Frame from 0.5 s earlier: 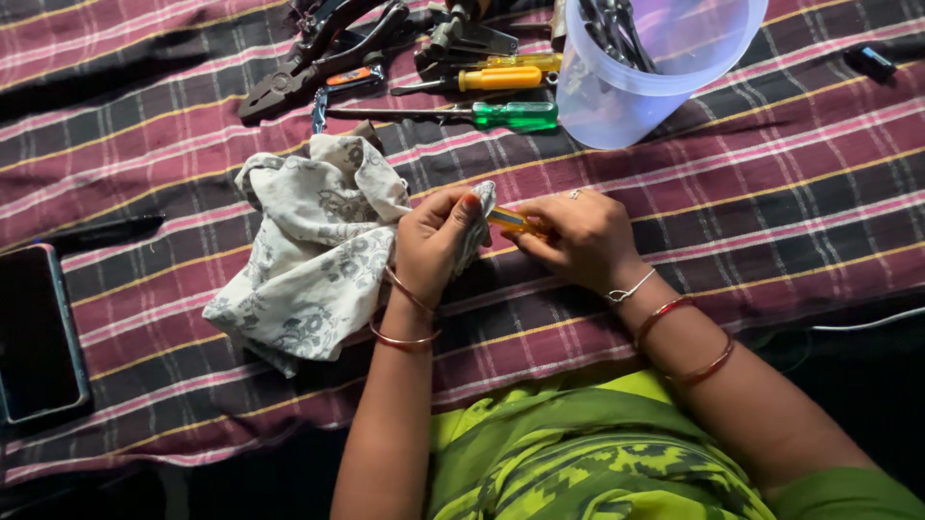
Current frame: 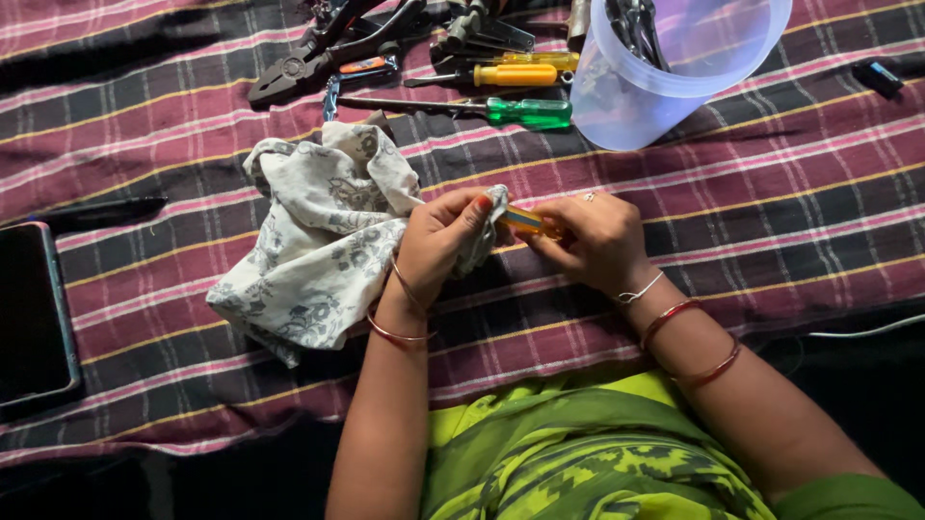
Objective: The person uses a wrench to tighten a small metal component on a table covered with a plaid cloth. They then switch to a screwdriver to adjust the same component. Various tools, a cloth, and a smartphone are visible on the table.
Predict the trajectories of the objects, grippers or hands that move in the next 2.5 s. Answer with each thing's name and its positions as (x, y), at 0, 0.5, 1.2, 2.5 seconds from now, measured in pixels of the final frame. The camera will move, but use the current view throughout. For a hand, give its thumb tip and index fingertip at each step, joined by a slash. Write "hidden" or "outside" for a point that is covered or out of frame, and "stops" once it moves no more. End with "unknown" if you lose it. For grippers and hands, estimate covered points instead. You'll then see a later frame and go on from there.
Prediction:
yellow-handled screwdriver: (526, 222) (522, 228) (731, 144) outside
left hand: (479, 204)/(500, 206) (492, 200)/(509, 210) (527, 199)/(516, 208) (529, 197)/(518, 205)
right hand: (527, 235)/(537, 212) (526, 240)/(538, 217) (711, 162)/(721, 141) outside

